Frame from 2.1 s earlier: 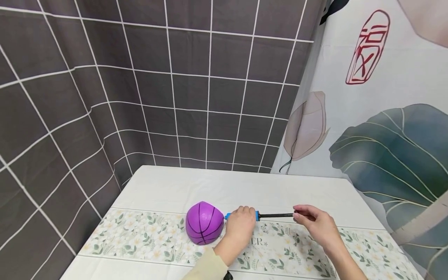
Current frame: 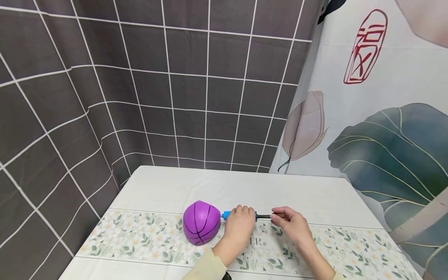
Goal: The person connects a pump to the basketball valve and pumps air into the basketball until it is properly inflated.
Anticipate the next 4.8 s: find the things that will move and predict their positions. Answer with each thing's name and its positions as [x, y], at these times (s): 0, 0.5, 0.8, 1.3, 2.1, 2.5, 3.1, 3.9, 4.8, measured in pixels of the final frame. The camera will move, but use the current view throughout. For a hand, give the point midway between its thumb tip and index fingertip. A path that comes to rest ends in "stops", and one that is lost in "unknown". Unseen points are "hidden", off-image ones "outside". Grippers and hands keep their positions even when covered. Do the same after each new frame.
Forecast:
right hand: [276, 215] [272, 218] [289, 216] [289, 214] [275, 215] [295, 213] [273, 216] [289, 214] [268, 215]

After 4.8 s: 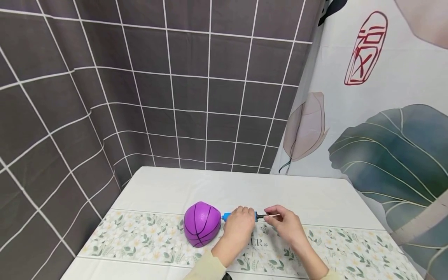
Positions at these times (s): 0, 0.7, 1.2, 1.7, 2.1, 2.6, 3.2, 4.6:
right hand: [269, 216] [290, 215] [288, 215] [265, 217] [277, 215] [292, 213] [271, 216] [291, 210]

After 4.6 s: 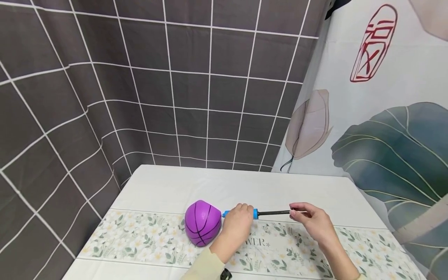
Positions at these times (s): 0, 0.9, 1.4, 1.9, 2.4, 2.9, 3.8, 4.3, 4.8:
right hand: [294, 210] [274, 215] [298, 214] [279, 214] [274, 216] [298, 213] [269, 219] [295, 218] [289, 218]

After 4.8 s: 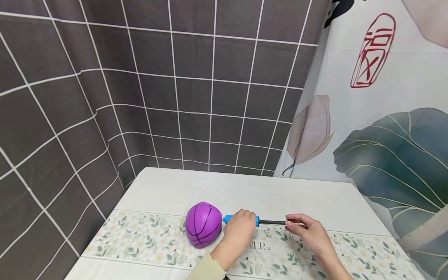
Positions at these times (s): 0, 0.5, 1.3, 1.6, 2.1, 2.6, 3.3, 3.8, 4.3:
right hand: [290, 221] [267, 222] [297, 221] [298, 221] [277, 222] [274, 222] [292, 222] [268, 222] [294, 222]

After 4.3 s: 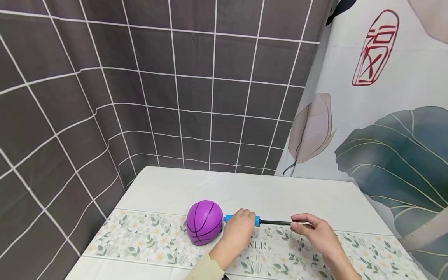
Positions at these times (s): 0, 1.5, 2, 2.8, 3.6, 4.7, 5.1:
right hand: [295, 221] [292, 221] [295, 220] [271, 223] [299, 220] [277, 221] [296, 220]

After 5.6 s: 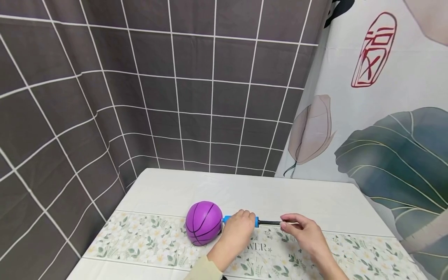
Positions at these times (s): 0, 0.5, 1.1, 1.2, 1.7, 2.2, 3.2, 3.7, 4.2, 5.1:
right hand: [285, 222] [269, 223] [298, 221] [299, 220] [279, 222] [274, 221] [276, 221] [271, 222] [296, 222] [266, 221]

